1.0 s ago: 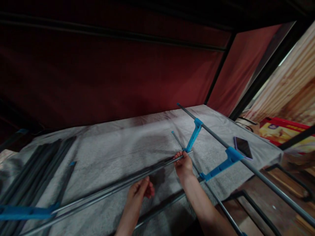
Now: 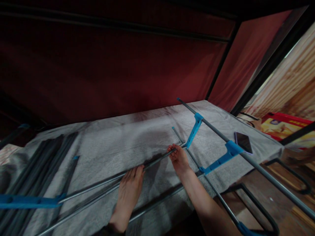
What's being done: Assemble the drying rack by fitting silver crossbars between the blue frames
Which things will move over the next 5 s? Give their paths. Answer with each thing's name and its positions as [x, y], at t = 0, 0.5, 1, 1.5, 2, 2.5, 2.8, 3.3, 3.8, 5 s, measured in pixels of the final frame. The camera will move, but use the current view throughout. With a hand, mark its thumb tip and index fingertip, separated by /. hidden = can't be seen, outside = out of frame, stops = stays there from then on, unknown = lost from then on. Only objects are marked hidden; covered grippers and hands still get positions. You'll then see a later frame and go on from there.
silver metal crossbar rod: [122, 183] [118, 179] [118, 177] [121, 177] [123, 176] [135, 172] [141, 171] [145, 168] [146, 166] [134, 173]
left hand: [142, 174]/[145, 169] [138, 171]/[141, 166] [137, 170]/[138, 168] [136, 171]/[136, 168] [138, 171]/[139, 168] [135, 175]/[138, 173] [138, 177]/[140, 175] [134, 176]/[137, 173] [133, 176]/[132, 174] [135, 176]/[135, 173]
right hand: [173, 146]/[175, 146] [177, 143]/[177, 144] [177, 142]/[178, 144] [179, 142]/[179, 144] [177, 144]/[177, 144] [179, 148]/[179, 147] [182, 151]/[182, 150] [187, 152]/[186, 149] [191, 151]/[190, 147] [184, 148]/[182, 150]

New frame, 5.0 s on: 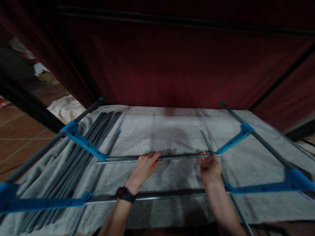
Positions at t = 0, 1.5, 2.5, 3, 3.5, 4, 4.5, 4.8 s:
silver metal crossbar rod: [160, 159] [151, 157] [146, 137] [245, 119] [241, 132] [215, 118] [191, 136] [179, 138]
left hand: [161, 162]/[161, 159] [160, 156]/[160, 153] [153, 158]/[160, 148] [156, 156]/[163, 145] [160, 155]/[166, 146] [166, 163]/[174, 150] [151, 159]/[161, 149] [141, 156]/[147, 151]
right hand: [213, 155]/[210, 155] [191, 149]/[193, 140] [190, 148]/[192, 145] [193, 146]/[192, 144] [188, 145]/[184, 145] [174, 152]/[173, 159] [189, 145]/[187, 140] [192, 145]/[189, 138]

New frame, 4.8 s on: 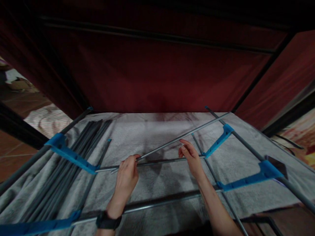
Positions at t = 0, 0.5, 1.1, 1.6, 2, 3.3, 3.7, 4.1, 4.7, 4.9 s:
silver metal crossbar rod: [171, 142] [153, 152] [154, 156] [149, 162] [151, 163] [151, 165] [160, 166] [163, 165] [163, 162] [163, 162]
left hand: [134, 165]/[140, 158] [122, 167]/[127, 163] [124, 168]/[129, 163] [138, 168]/[145, 165] [139, 172]/[147, 167] [147, 168]/[148, 166] [153, 170]/[155, 168] [154, 168]/[158, 167] [152, 166]/[157, 164] [152, 166]/[156, 165]
right hand: [183, 148]/[180, 142] [180, 149]/[178, 143] [186, 145]/[185, 146] [175, 155]/[175, 156] [183, 154]/[183, 154] [196, 154]/[197, 155] [202, 160]/[203, 159] [203, 159]/[205, 160] [203, 159]/[206, 160] [203, 163]/[204, 159]

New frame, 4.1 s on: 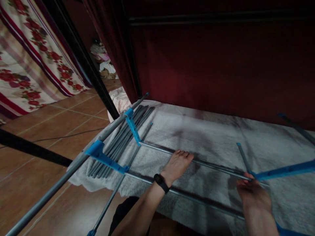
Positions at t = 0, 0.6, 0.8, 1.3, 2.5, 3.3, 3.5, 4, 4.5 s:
silver metal crossbar rod: [196, 161] [197, 159] [197, 158] [195, 159] [192, 157] [192, 158] [192, 158] [190, 158] [186, 158]
right hand: [249, 177]/[253, 179] [251, 177]/[255, 180] [248, 181]/[253, 177] [247, 181]/[251, 176] [251, 175]/[253, 173] [251, 174]/[253, 173] [252, 174]/[253, 173] [243, 172]/[247, 172] unknown

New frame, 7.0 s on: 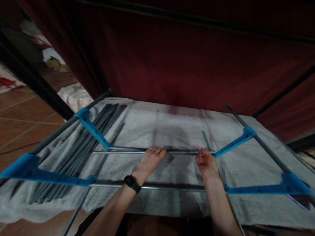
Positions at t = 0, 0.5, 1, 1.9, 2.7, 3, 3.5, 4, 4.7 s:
left hand: [159, 155]/[165, 152] [166, 156]/[166, 153] [163, 153]/[163, 152] stops

